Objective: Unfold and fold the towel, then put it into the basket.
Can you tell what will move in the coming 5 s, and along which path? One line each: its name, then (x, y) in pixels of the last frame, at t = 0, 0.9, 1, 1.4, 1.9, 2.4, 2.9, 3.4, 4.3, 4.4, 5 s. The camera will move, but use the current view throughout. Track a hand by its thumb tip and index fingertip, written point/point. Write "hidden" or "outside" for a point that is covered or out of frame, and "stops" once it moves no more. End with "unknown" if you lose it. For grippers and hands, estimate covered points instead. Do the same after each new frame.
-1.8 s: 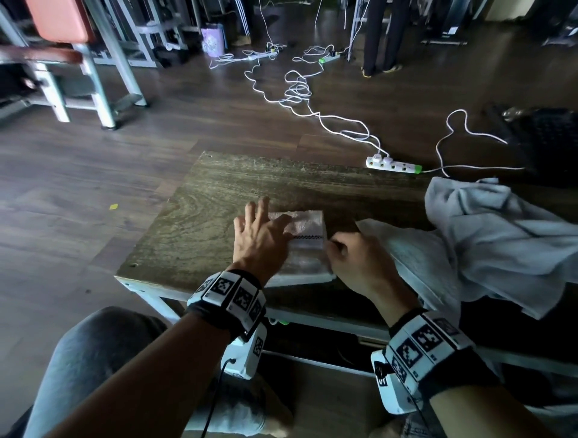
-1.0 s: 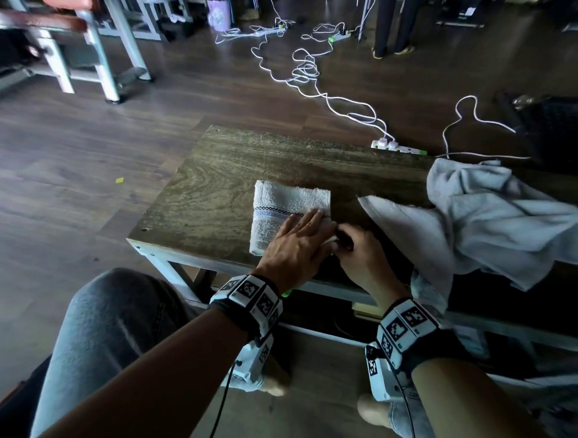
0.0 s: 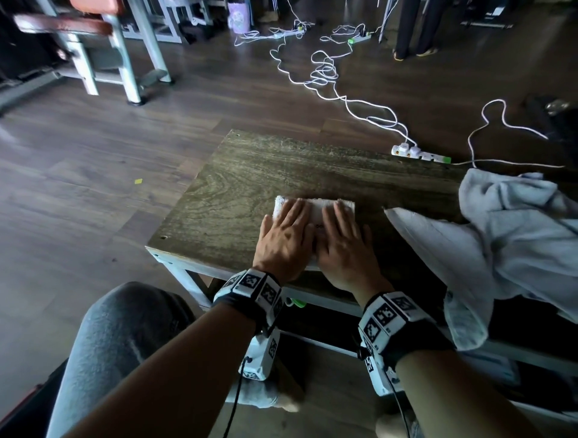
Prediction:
white towel with checkered stripe: (315, 228) (314, 233) (313, 234) (313, 236) (310, 254) (199, 245) outside (18, 406) (91, 426) (92, 425) (74, 429)
left hand: (311, 224)/(310, 206) (300, 227)/(302, 201) (297, 226)/(300, 202) (292, 231)/(277, 209) (305, 230)/(287, 238) (166, 215)/(133, 214) outside (16, 413)/(10, 417) outside outside (52, 393)/(61, 396)
right hand: (316, 237)/(327, 208) (332, 229)/(343, 204) (333, 231)/(345, 205) (341, 236)/(353, 212) (347, 259)/(350, 254) (274, 221)/(264, 221) (43, 277)/(52, 259) (70, 372)/(60, 374) (114, 406)/(114, 403) (113, 409)/(115, 402) (65, 361)/(57, 361)

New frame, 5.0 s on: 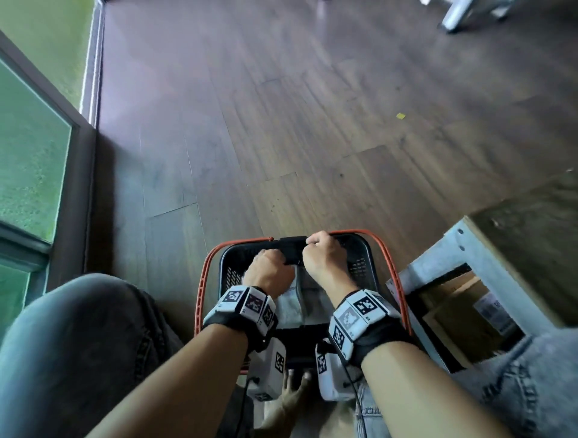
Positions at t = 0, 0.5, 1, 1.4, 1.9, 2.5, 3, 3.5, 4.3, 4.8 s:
left hand: (294, 264)/(291, 267) (513, 258)/(479, 264) outside outside unknown
right hand: (315, 249)/(306, 241) outside/(559, 234) outside outside unknown

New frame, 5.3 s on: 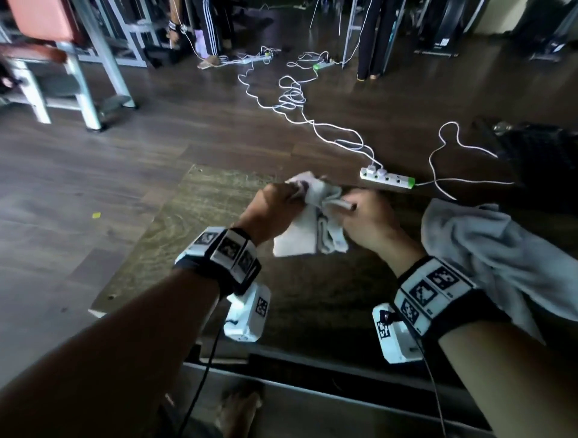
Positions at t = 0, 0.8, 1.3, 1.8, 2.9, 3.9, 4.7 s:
white towel with checkered stripe: (311, 217) (325, 144) (315, 208) (335, 303) (334, 311) (331, 279) (356, 317)
left hand: (301, 198)/(296, 211) (274, 97)/(278, 100) (246, 222)/(246, 220) (230, 288)/(195, 319) (257, 236)/(249, 245) (282, 215)/(286, 210) (385, 277)/(386, 263)
right hand: (324, 208)/(333, 225) (398, 132)/(392, 134) (389, 246)/(386, 246) (446, 333)/(474, 355) (449, 255)/(449, 256) (392, 229)/(389, 225) (384, 272)/(390, 259)

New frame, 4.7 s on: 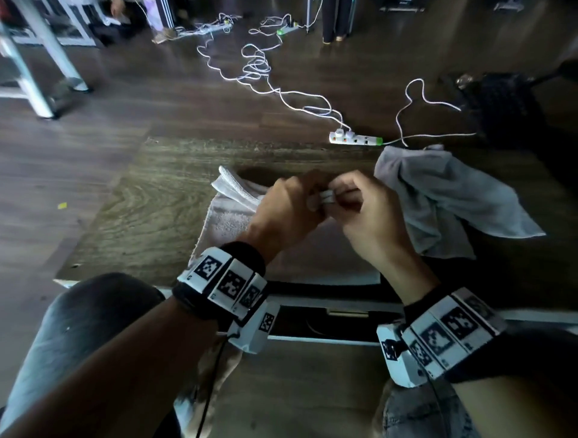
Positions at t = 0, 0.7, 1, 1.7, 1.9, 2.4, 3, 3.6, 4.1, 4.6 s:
left hand: (325, 209)/(326, 197) (315, 205)/(325, 205) (314, 187)/(322, 187) (330, 201)/(340, 199) (327, 203)/(339, 200) (328, 202)/(336, 202) (330, 199)/(334, 202) (330, 205)/(335, 199) (339, 210)/(326, 208) (323, 217)/(315, 213)
right hand: (325, 205)/(327, 192) (334, 212)/(337, 208) (335, 210)/(341, 207) (342, 208)/(344, 203) (341, 208)/(342, 200) (342, 206)/(341, 202) (343, 206)/(344, 208) (342, 206)/(341, 203) (341, 205)/(335, 197) (359, 198)/(352, 189)

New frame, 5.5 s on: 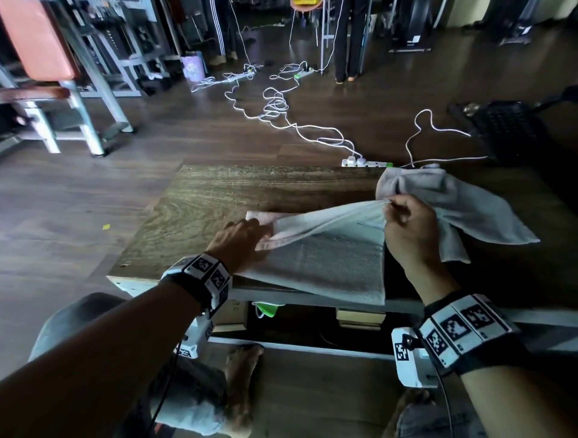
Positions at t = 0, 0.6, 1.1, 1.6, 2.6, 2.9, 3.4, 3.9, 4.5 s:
white towel with checkered stripe: (314, 251) (314, 245) (313, 223) (302, 201) (302, 175) (289, 114) (292, 251) (292, 236) (292, 236)
left hand: (269, 249)/(272, 233) (249, 211)/(249, 216) (224, 150)/(225, 154) (201, 135)/(202, 141) (212, 108)/(211, 107) (192, 81)/(188, 84) (217, 252)/(214, 257) (227, 211)/(223, 216) (231, 208)/(229, 212)
right hand: (387, 204)/(384, 199) (403, 198)/(400, 194) (437, 143)/(432, 141) (431, 102)/(422, 105) (406, 91)/(399, 91) (404, 71)/(398, 69) (385, 249)/(380, 253) (357, 199)/(355, 202) (353, 202)/(352, 202)

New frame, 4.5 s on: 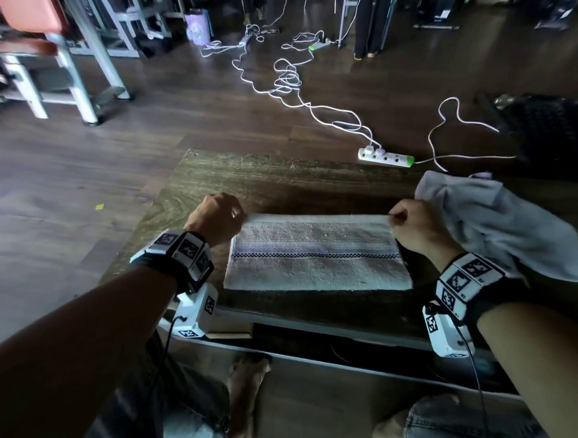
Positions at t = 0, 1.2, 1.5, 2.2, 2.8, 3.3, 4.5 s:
white towel with checkered stripe: (316, 252) (332, 260) (332, 259) (328, 269) (327, 269) (331, 274) (354, 272)
left hand: (246, 213)/(244, 217) (251, 258)/(234, 269) (269, 278)/(267, 264) (326, 260)/(324, 234) (299, 266)/(280, 231) (298, 267)/(273, 234) (310, 254)/(320, 247)
right hand: (391, 216)/(390, 216) (428, 287)/(431, 295) (409, 288)/(406, 275) (335, 264)/(334, 238) (357, 270)/(383, 240) (375, 282)/(395, 256) (336, 341)/(344, 300)

